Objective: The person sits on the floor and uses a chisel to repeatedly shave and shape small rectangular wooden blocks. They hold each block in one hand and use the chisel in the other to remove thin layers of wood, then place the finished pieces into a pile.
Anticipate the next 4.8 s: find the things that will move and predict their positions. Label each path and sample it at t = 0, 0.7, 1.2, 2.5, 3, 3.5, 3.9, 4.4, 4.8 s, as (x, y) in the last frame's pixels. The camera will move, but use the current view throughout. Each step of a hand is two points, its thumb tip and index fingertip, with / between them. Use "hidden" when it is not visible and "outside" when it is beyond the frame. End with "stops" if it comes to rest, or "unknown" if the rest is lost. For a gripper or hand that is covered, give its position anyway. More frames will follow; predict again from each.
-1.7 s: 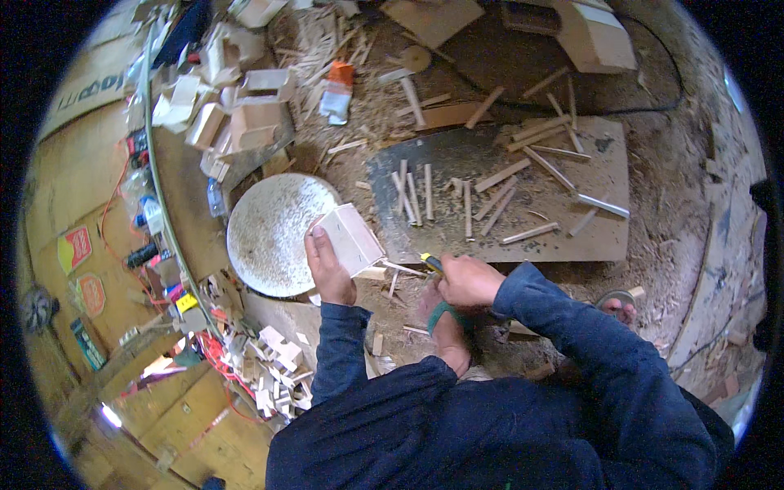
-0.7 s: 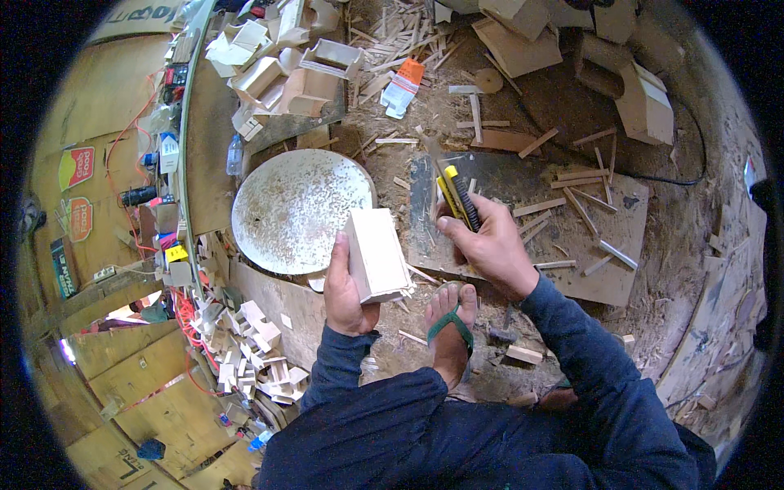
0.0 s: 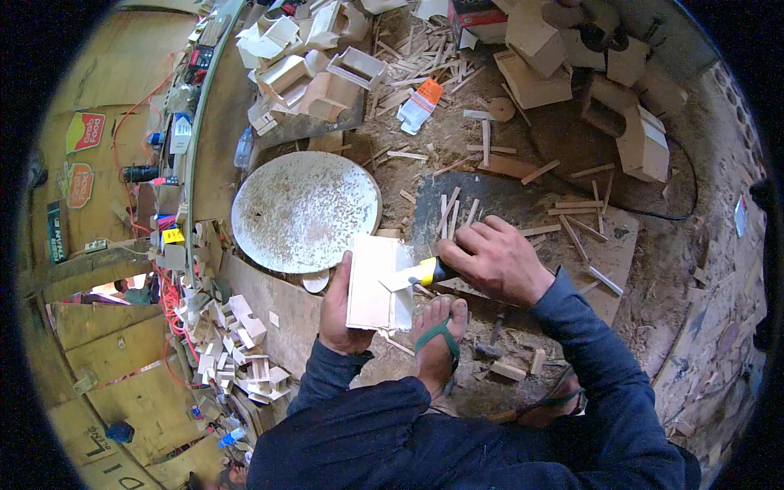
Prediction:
yellow and black utility knife: (424, 272) (486, 196) (506, 222) (512, 240) (518, 231) (494, 246) (445, 248) (436, 256) (490, 247)
small pale wooden box: (380, 283) (380, 265) (306, 2) outside stops
small pale wooden box: hidden hidden hidden (389, 32) (425, 195) (403, 185) (400, 195) (404, 193) (413, 202)
left hand: (342, 256)/(376, 241) (353, 251)/(369, 232) (323, 14)/outside (388, 39)/(379, 33) (406, 178)/(400, 174) (389, 221)/(401, 200) (381, 181)/(374, 184) (408, 195)/(400, 158) (428, 195)/(407, 166)
right hand: (460, 261)/(448, 249) (487, 224)/(494, 195) (511, 245)/(515, 223) (506, 258)/(518, 234) (508, 250)/(523, 233) (484, 262)/(498, 244) (449, 271)/(458, 267) (440, 278)/(451, 263) (481, 269)/(494, 256)

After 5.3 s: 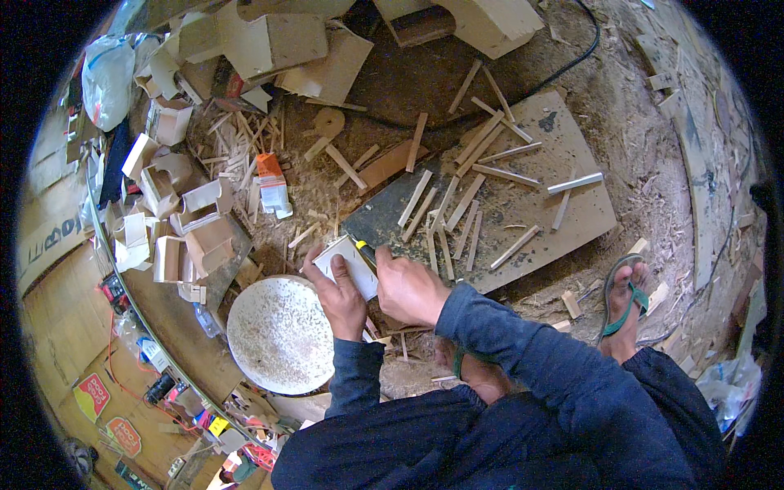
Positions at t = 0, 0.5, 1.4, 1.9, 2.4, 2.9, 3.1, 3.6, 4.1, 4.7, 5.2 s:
yellow and black utility knife: (365, 251) (395, 296) (405, 308) (416, 165) (411, 150) (405, 159) (408, 154) (411, 163) (360, 267) (395, 294) (346, 246)
small pale wooden box: (347, 268) (351, 268) (345, 267) (254, 258) (120, 213) (124, 204) stops
small pale wooden box: (147, 81) (147, 81) (147, 81) (147, 81) (147, 81) (153, 71) (92, 142) (337, 277) (335, 273) stops
left hand: (333, 257)/(320, 248) (332, 256)/(320, 248) (326, 256)/(318, 249) (269, 255)/(219, 254) (112, 166)/(101, 166) (158, 73)/(156, 69) (112, 153)/(102, 160) (305, 291)/(287, 282) (320, 272)/(303, 264) (318, 265)/(303, 262) (319, 264)/(305, 262)
right hand: (386, 283)/(391, 261) (414, 325)/(419, 307) (423, 336)/(430, 318) (445, 197)/(436, 157) (447, 162)/(420, 134) (442, 175)/(411, 140) (443, 168)/(415, 134) (412, 199)/(416, 173) (382, 289)/(382, 268) (414, 317)/(416, 297) (365, 270)/(369, 251)

